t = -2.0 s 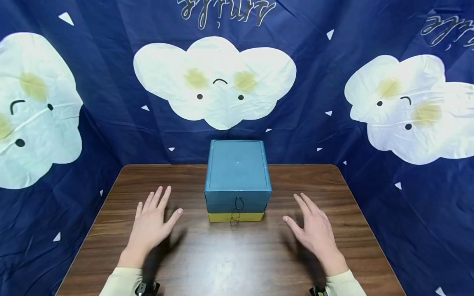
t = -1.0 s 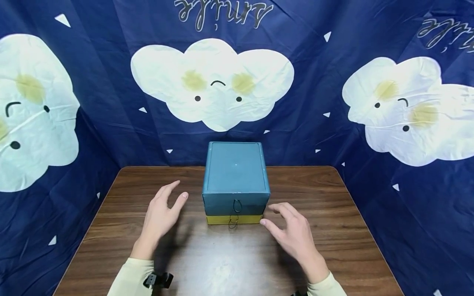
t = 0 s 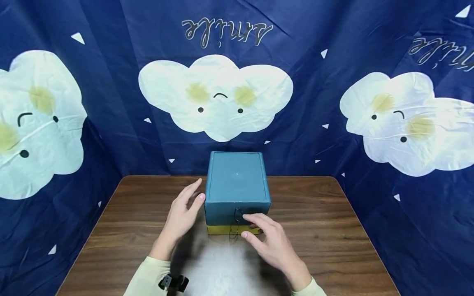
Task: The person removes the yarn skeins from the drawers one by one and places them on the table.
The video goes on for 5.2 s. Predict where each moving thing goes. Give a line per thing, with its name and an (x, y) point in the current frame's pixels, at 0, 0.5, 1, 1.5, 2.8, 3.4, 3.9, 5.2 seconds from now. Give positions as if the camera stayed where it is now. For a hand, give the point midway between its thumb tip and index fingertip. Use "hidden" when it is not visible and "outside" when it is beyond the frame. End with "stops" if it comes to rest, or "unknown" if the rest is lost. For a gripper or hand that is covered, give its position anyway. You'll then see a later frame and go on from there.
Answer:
teal plastic drawer: (237, 213) (237, 213) (236, 213) (236, 216) (237, 232) (237, 240) stops
right hand: (236, 226) (231, 229) (231, 228) (231, 233) (231, 254) (231, 263) (238, 252) (239, 225)

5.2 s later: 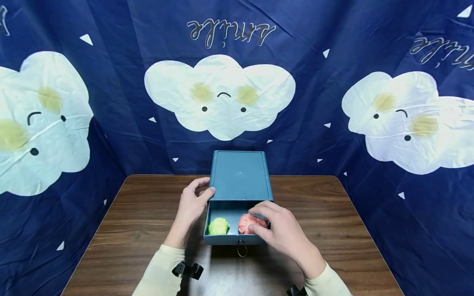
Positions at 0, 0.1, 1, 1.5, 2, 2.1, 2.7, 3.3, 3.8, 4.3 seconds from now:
pink yarn skein: (252, 224) (252, 224) (252, 225) (252, 224) (252, 223) (253, 222) (260, 217) (283, 214) (295, 213) (297, 216)
right hand: (243, 222) (242, 222) (239, 225) (239, 227) (240, 222) (240, 222) (248, 215) (274, 209) (286, 209) (288, 210)

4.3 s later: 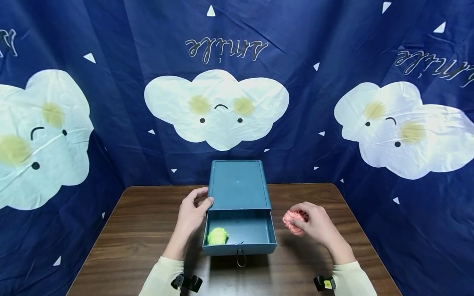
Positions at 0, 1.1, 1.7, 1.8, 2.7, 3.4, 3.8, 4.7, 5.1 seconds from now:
pink yarn skein: (295, 222) (288, 231) (287, 231) (287, 232) (288, 226) stops
right hand: (286, 217) (279, 226) (278, 226) (279, 226) (277, 210) (258, 213) (246, 217) (223, 228) (215, 230)

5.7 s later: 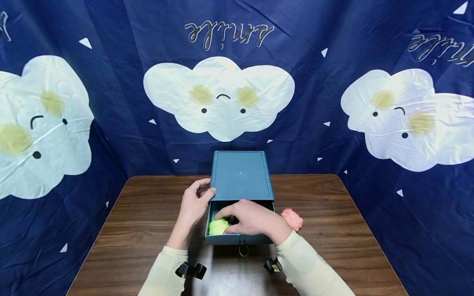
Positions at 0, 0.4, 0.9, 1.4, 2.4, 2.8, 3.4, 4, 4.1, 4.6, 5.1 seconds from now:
lime green yarn skein: (219, 227) (219, 227) (218, 227) (219, 226) (229, 220) (240, 211) (270, 199) (288, 197) (291, 198) (302, 205) (307, 211)
right hand: (212, 228) (213, 227) (212, 228) (213, 228) (220, 222) (232, 212) (266, 200) (284, 198) (287, 198) (299, 205) (304, 211)

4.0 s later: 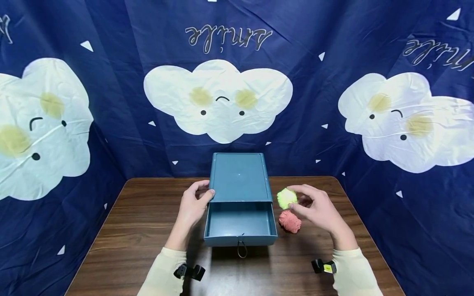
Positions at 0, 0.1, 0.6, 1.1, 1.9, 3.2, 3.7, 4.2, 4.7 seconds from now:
lime green yarn skein: (287, 198) (290, 199) (301, 206) (306, 213) (309, 221) (307, 217) stops
right hand: (283, 199) (286, 199) (298, 206) (303, 213) (307, 222) (309, 217) (298, 213) (286, 220) (277, 231)

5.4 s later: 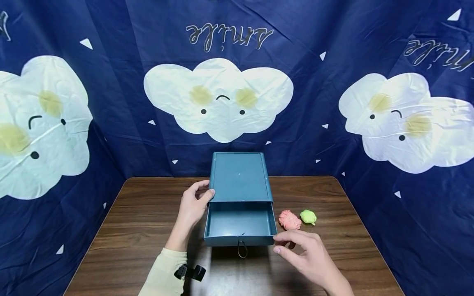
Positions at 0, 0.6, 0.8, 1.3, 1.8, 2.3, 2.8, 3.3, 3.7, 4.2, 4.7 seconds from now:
teal plastic drawer: (241, 238) (241, 238) (241, 238) (241, 238) (240, 238) (240, 234) (240, 228) (240, 218) (240, 214) stops
right hand: (269, 247) (254, 258) (249, 258) (241, 259) (236, 259) (235, 255) (235, 248) (236, 236) (236, 229) (236, 223) (236, 221)

